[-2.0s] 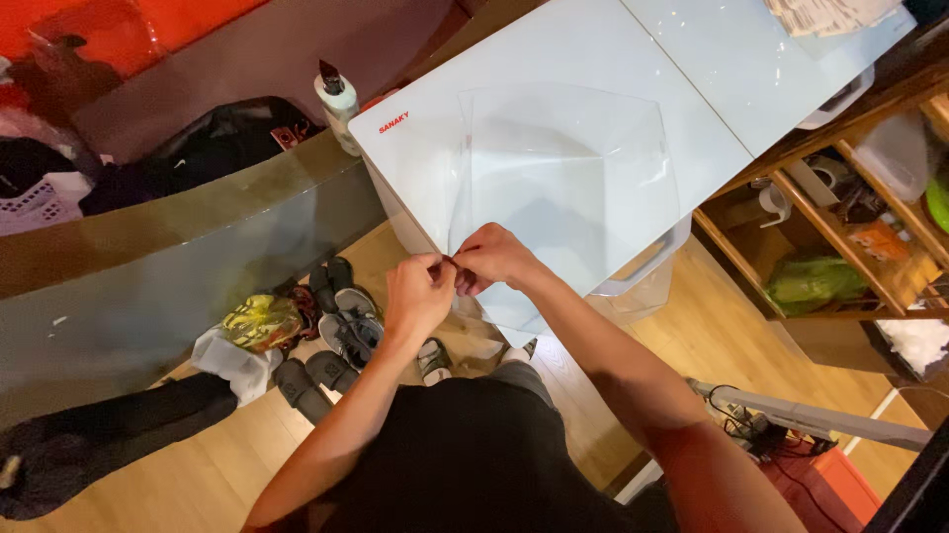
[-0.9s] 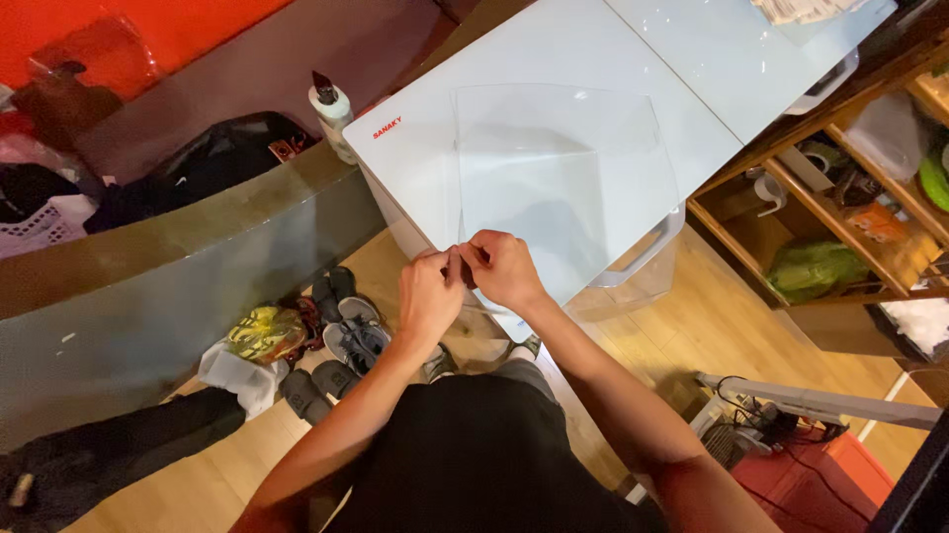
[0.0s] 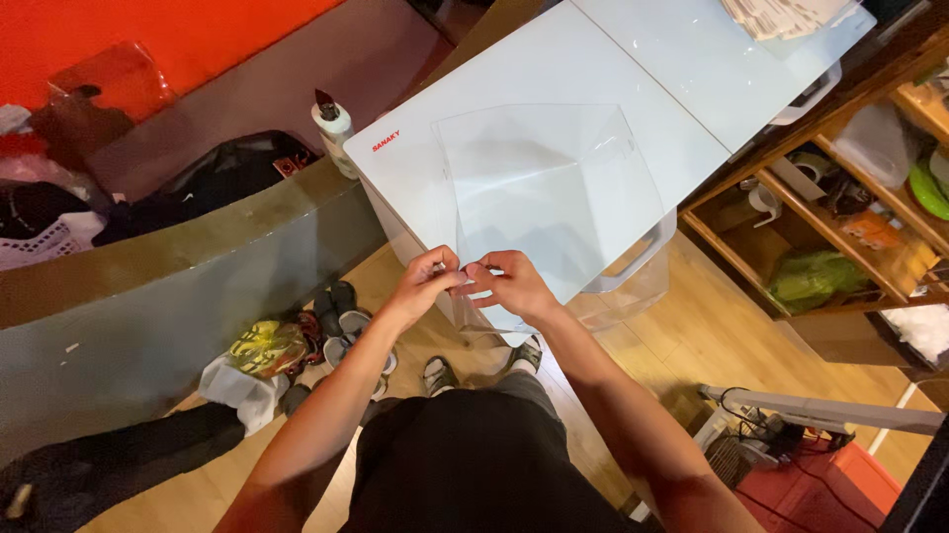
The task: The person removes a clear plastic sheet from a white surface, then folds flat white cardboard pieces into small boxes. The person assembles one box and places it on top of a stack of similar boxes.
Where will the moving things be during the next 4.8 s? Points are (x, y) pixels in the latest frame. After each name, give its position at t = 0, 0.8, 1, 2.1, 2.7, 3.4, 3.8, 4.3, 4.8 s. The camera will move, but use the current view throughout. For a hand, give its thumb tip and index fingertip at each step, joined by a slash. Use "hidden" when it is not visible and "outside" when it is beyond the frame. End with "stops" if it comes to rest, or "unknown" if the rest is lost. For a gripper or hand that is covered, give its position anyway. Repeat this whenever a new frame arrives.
clear plastic box: (546, 219) (532, 218) (534, 219) (500, 197) (503, 203) (506, 171) (494, 157) stops
left hand: (462, 276)/(454, 278) (459, 244)/(431, 234) (431, 236)/(423, 210) (411, 202)/(402, 182) (458, 344)/(436, 283) (444, 276)/(420, 257) (437, 232)/(396, 251) (415, 234)/(407, 227) (507, 272)/(452, 243)
right hand: (471, 265)/(466, 278) (587, 177)/(609, 166) (633, 180)/(647, 169) (608, 226)/(624, 193) (650, 240)/(638, 208) (618, 244)/(622, 212) (607, 39)/(601, 23) (635, 118)/(590, 137) (648, 142)/(614, 170)

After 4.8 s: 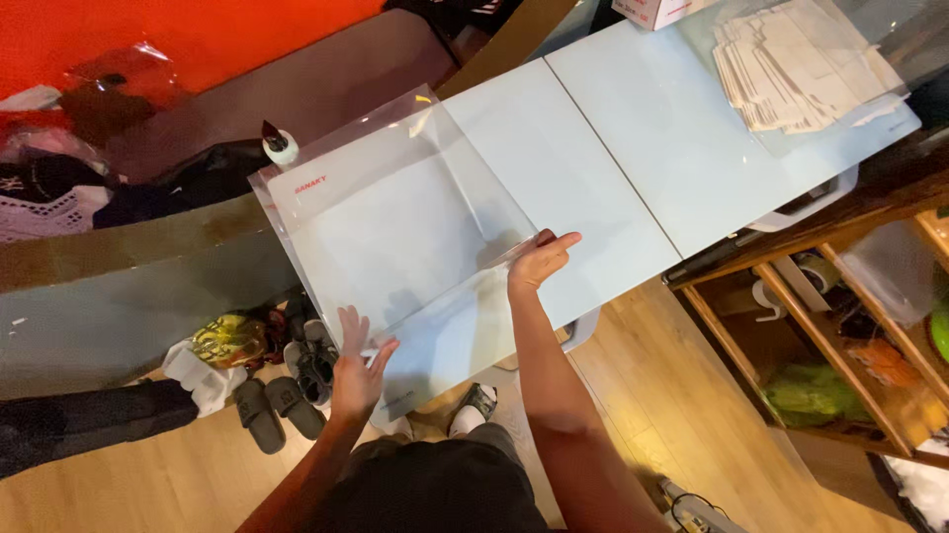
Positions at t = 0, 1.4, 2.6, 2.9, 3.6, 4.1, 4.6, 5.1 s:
clear plastic box: (397, 219) (420, 228) (438, 224) (418, 190) (284, 51) (263, 80) stops
left hand: (396, 346)/(342, 305) (321, 141)/(308, 163) (354, 252)/(311, 247) (331, 221)/(287, 202) (189, 33)/(198, 42) (223, 89)/(220, 90) (335, 120)/(340, 103) (622, 127)/(619, 121)
right hand: (584, 233)/(545, 254) (484, 124)/(499, 153) (526, 209)/(533, 204) (514, 183)/(520, 173) (325, 34)/(341, 34) (336, 115)/(339, 118) (503, 179)/(499, 178) (886, 257)/(858, 236)

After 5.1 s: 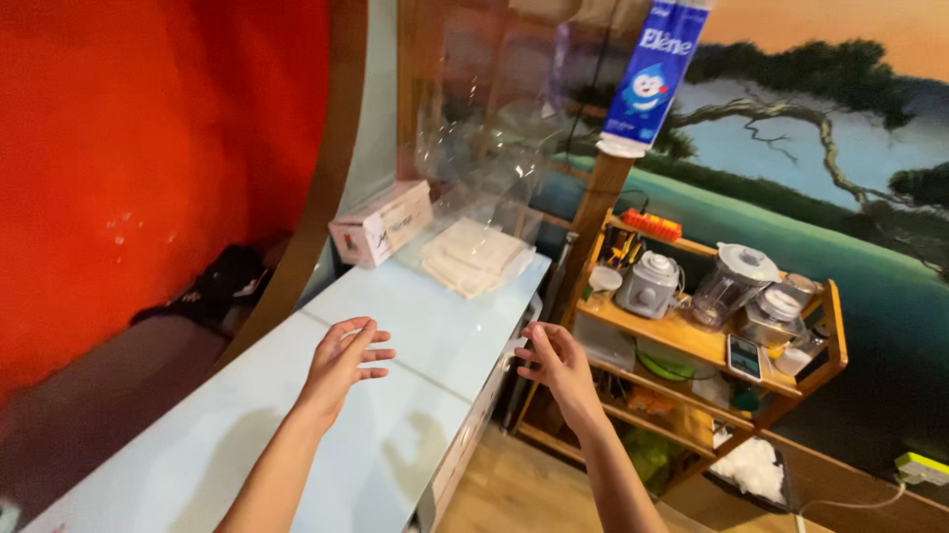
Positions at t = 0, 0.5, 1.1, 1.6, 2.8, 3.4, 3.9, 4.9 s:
clear plastic box: (489, 126) (489, 126) (503, 101) (457, 163) outside outside outside outside
left hand: (369, 325)/(370, 323) (407, 129)/(390, 129) (434, 70)/(421, 71) (330, 128)/(306, 111) outside outside outside (194, 469)/(200, 445)
right hand: (537, 330)/(529, 327) (554, 154)/(585, 145) (567, 123)/(569, 137) (542, 166)/(543, 170) outside (29, 361)/(35, 365) (75, 386)/(94, 396) (320, 413)/(328, 409)

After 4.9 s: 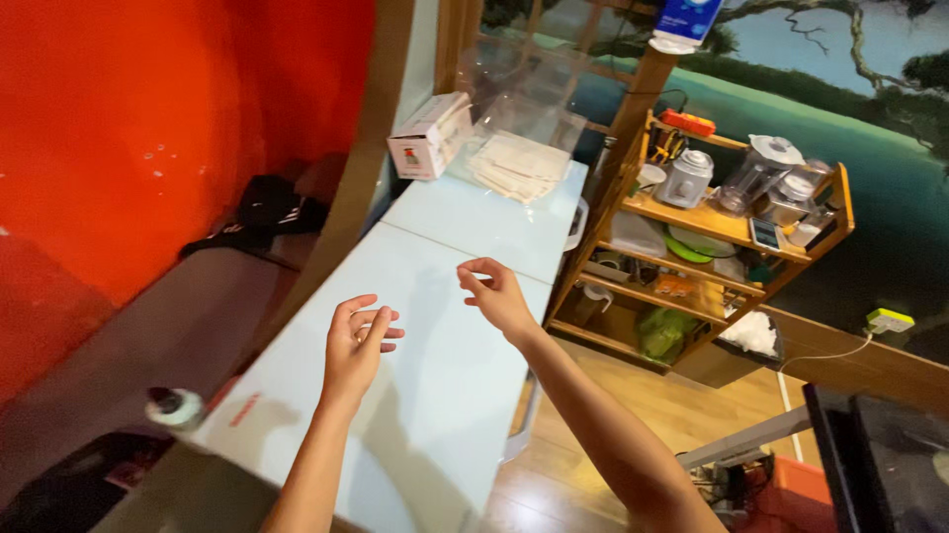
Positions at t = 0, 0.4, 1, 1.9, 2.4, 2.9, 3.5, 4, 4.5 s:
clear plastic box: (522, 133) (522, 133) (522, 133) (532, 120) (533, 139) (422, 219) outside outside outside
left hand: (385, 313)/(374, 301) (511, 263)/(499, 266) (461, 134)/(453, 154) (474, 153)/(451, 149) (469, 185)/(435, 174) (362, 313)/(299, 310) outside outside outside
right hand: (461, 272)/(459, 273) (603, 238)/(594, 245) (552, 158)/(577, 148) (551, 156)/(575, 140) (564, 190)/(588, 160) (503, 282)/(514, 231) outside/(106, 454) outside outside

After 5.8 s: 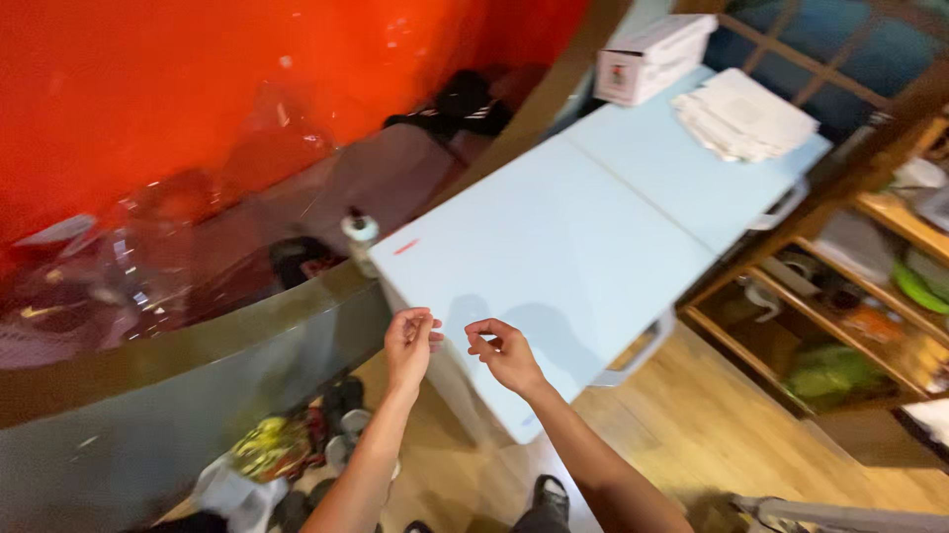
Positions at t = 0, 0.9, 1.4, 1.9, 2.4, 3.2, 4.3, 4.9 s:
stack of flat white cardboard blanks: (744, 116) (744, 116) (737, 123) (737, 119) (714, 162) (547, 284) (505, 316) (528, 310)
left hand: (430, 313)/(428, 309) (717, 175)/(692, 177) (711, 141)/(673, 161) (718, 131)/(689, 140) (691, 188)/(664, 180) (525, 354)/(508, 351) (494, 352)/(485, 368) (498, 354)/(492, 370)
right hand: (473, 339)/(469, 334) (750, 248)/(742, 248) (762, 159)/(772, 181) (757, 148)/(750, 170) (730, 195)/(728, 205) (586, 325)/(583, 319) (528, 286)/(541, 279) (589, 281)/(611, 268)

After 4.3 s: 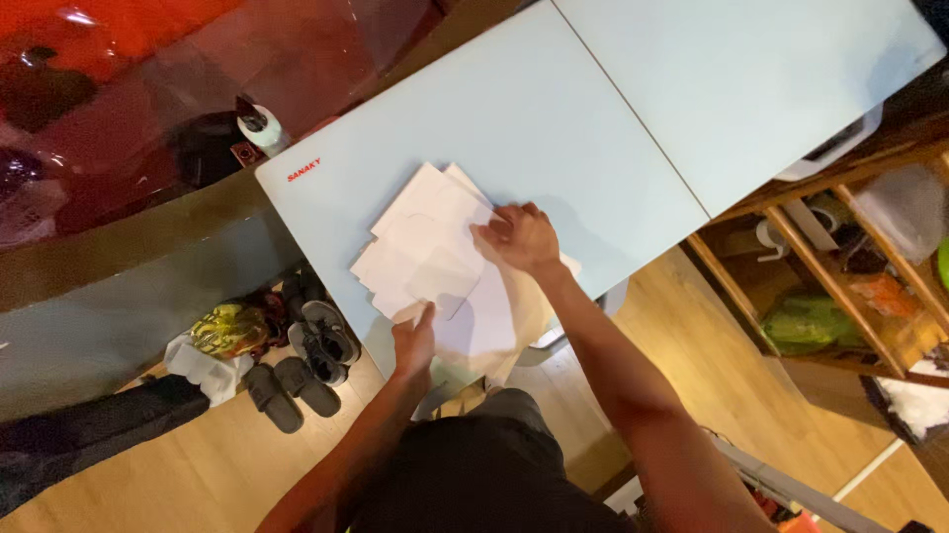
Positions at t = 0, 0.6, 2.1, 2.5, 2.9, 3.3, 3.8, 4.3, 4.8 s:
stack of flat white cardboard blanks: (445, 264) (473, 260) (370, 233) (374, 227) (319, 217) (312, 182) (308, 179) (292, 188) (292, 188)
white cardboard box blank with window: hidden hidden hidden hidden hidden hidden (308, 187) (453, 222) (524, 238)
left hand: (428, 304)/(423, 313) (425, 315)/(421, 327) (335, 239)/(306, 239) (338, 223)/(317, 211) (281, 209)/(249, 192) (278, 190)/(229, 169) (266, 192)/(207, 175) (404, 242)/(350, 193) (505, 290)/(520, 274)
right hand: (476, 232)/(498, 219) (556, 230)/(589, 216) (444, 204)/(477, 202) (443, 215)/(468, 212) (376, 224)/(404, 189) (359, 182)/(380, 153) (362, 179)/(389, 141) (538, 207)/(546, 203) (598, 248)/(597, 242)

